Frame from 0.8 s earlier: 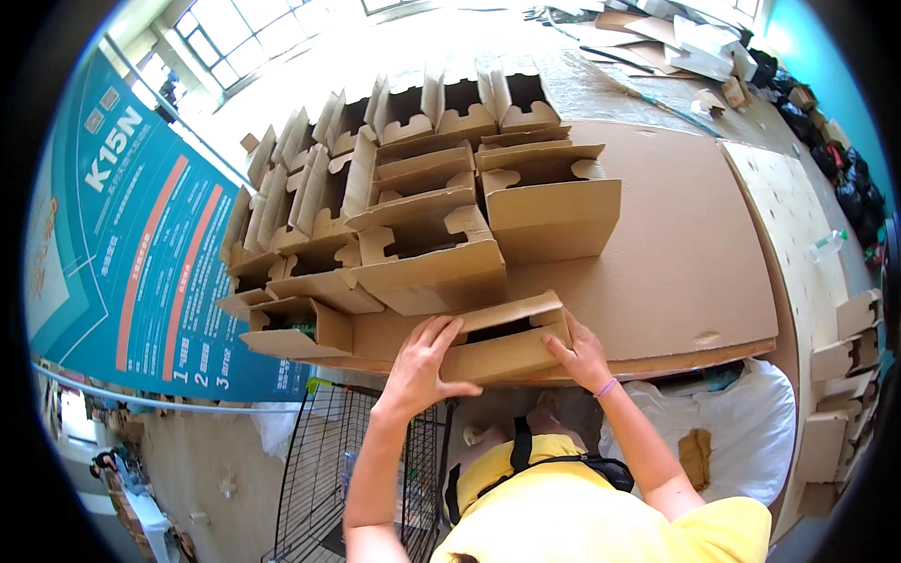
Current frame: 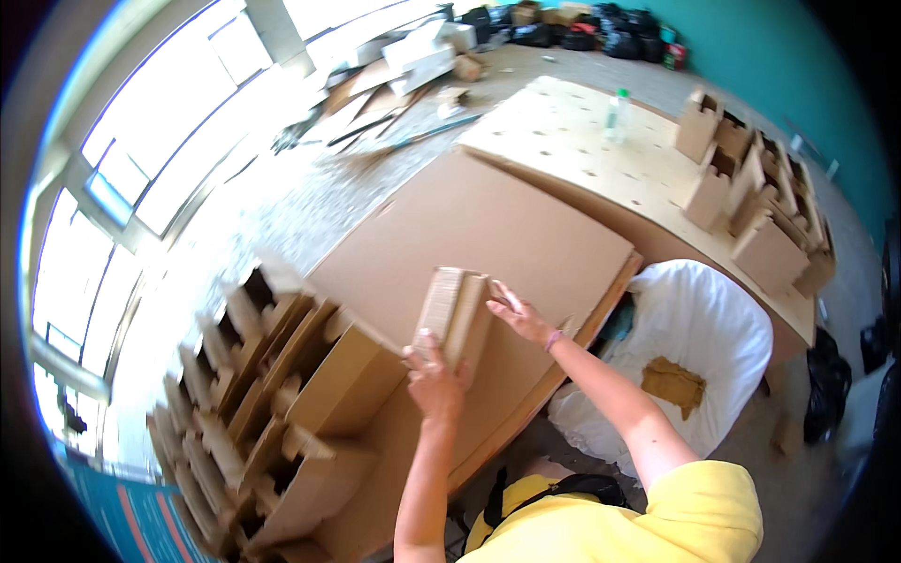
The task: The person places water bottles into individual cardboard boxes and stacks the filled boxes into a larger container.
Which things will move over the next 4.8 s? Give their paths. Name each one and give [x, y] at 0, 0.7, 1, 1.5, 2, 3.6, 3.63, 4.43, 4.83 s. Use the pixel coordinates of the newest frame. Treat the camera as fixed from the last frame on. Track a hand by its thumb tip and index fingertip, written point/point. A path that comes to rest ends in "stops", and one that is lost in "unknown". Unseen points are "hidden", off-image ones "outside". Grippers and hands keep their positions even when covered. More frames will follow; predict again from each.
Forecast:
small brown cardboard box: [453, 324] [417, 270] stops
brown cardboard box: [711, 189] [714, 187] [714, 184] [553, 282] [340, 549] [343, 529] [354, 532] [318, 513] [324, 522]
clear water bottle with green cap: hidden hidden hidden hidden outside [319, 529] [337, 510] [354, 497] hidden
left hand: [461, 364]/[422, 333] [409, 311]/[375, 281] [414, 307]/[380, 279] [451, 389]/[434, 361] outside [353, 544]/[301, 516] [368, 528]/[317, 498] [351, 519]/[319, 509] [346, 511]/[301, 502]
right hand: [495, 303]/[504, 277] [699, 203]/[715, 180] [712, 198]/[720, 204] [646, 312]/[647, 296] [443, 465]/[440, 458] [423, 489]/[422, 480] [423, 488]/[423, 479] [409, 477]/[385, 461] [396, 464]/[384, 450]

